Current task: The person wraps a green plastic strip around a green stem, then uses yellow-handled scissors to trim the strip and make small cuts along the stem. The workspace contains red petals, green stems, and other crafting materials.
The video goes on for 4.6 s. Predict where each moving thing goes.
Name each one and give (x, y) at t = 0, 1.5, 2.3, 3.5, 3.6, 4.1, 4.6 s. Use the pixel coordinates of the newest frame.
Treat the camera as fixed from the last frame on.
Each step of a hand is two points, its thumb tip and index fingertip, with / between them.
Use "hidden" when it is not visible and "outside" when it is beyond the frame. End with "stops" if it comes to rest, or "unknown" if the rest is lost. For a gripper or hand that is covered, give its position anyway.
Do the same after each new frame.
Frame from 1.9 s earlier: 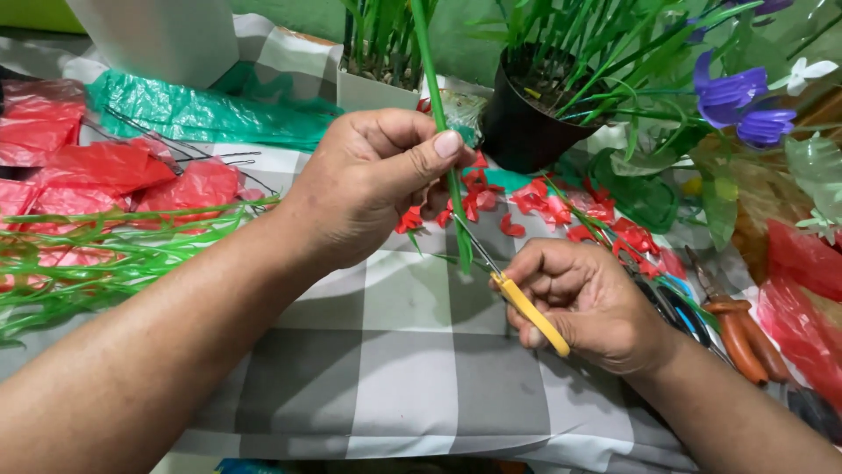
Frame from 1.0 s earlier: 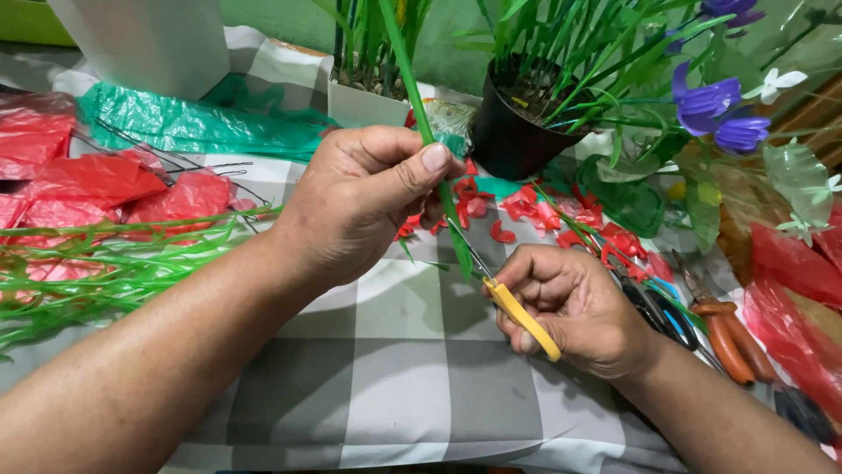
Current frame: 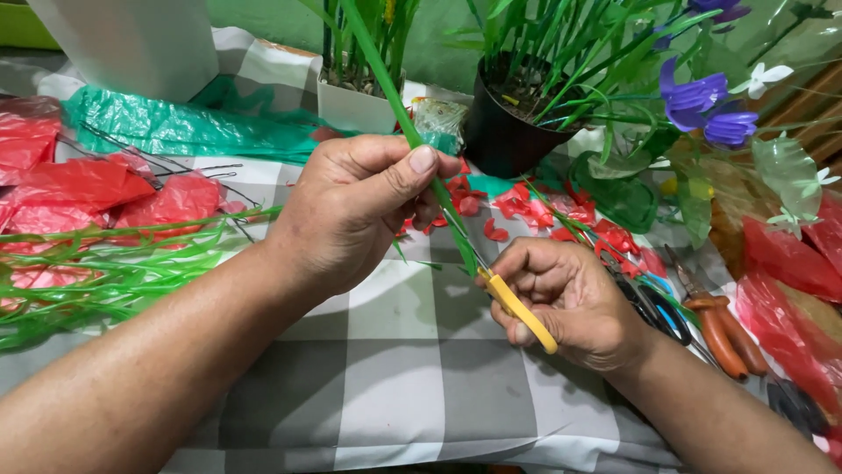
long green plastic stem: (409, 132) (386, 123) (334, 106) (350, 103) (351, 104) (346, 101) (369, 91)
yellow-handled scissors: (501, 290) (510, 283) (504, 275) (503, 280) (502, 280) (499, 276) (486, 268)
left hand: (429, 162)/(455, 171) (436, 165)/(428, 211) (438, 173)/(451, 190) (450, 187)/(470, 183) (452, 189)/(472, 182) (451, 187)/(470, 180) (413, 137)/(415, 160)
right hand: (510, 336)/(491, 292) (516, 329)/(505, 274) (500, 314)/(507, 262) (506, 322)/(498, 291) (504, 325)/(497, 290) (499, 321)/(503, 291) (480, 309)/(480, 274)

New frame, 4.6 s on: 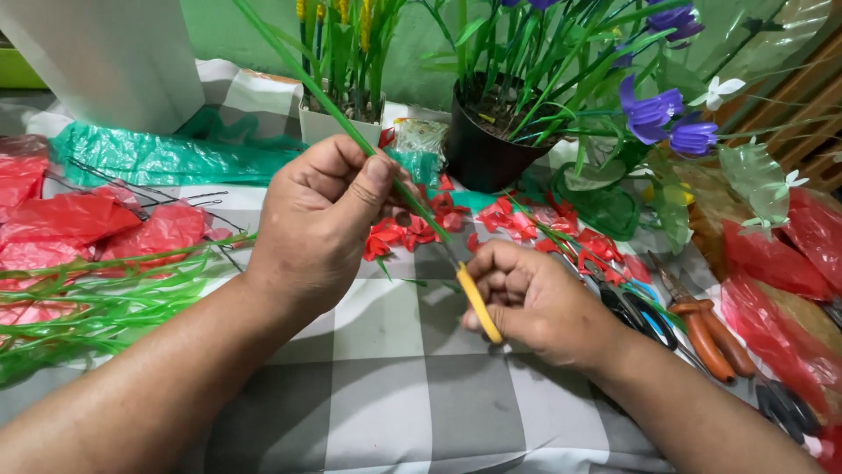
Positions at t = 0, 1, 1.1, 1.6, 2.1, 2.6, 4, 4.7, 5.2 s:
long green plastic stem: (342, 121) (457, 131) (456, 132) (447, 132) (435, 132) (390, 153) (387, 158) stops
yellow-handled scissors: (468, 283) (478, 291) (477, 291) (476, 293) (473, 293) (464, 307) (473, 303) (473, 299) (475, 295)
left hand: (387, 163)/(390, 184) (444, 229)/(432, 178) (441, 232)/(420, 182) (438, 232)/(400, 196) (432, 229)/(414, 197) (403, 173)/(396, 188) (405, 183)/(388, 203) stops
right hand: (465, 324)/(464, 289) (479, 336)/(476, 294) (480, 338)/(476, 294) (478, 339)/(473, 295) (475, 340)/(476, 302) (475, 352)/(463, 314) (487, 351)/(472, 306) (485, 347)/(472, 306) (486, 343)/(472, 298)

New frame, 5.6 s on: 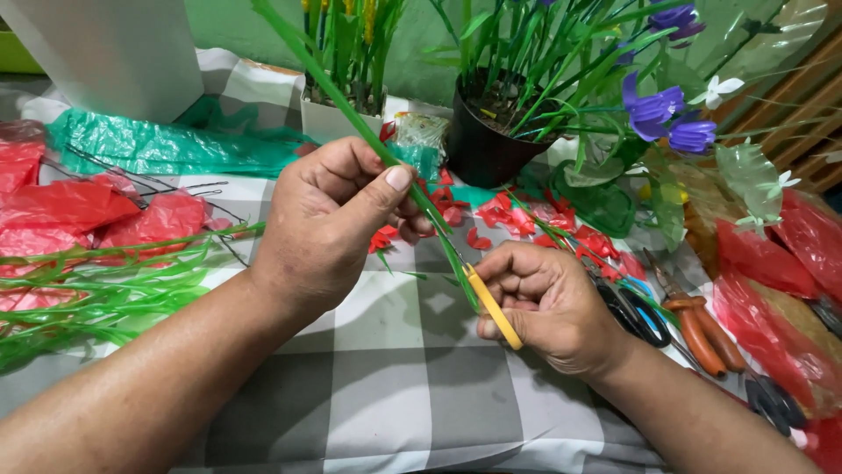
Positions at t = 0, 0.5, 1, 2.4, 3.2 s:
long green plastic stem: (378, 146) (366, 141) (366, 145) (376, 136) (444, 148)
yellow-handled scissors: (479, 286) (481, 282) (480, 281) (467, 299) (481, 274)
left hand: (404, 175)/(389, 189) (414, 185)/(393, 201) (412, 184)/(393, 200) (411, 180)/(413, 191) (435, 217)/(436, 175)
right hand: (478, 329)/(470, 288) (475, 328)/(476, 273) (485, 311)/(479, 270) (470, 342)/(463, 304) (484, 314)/(476, 283)

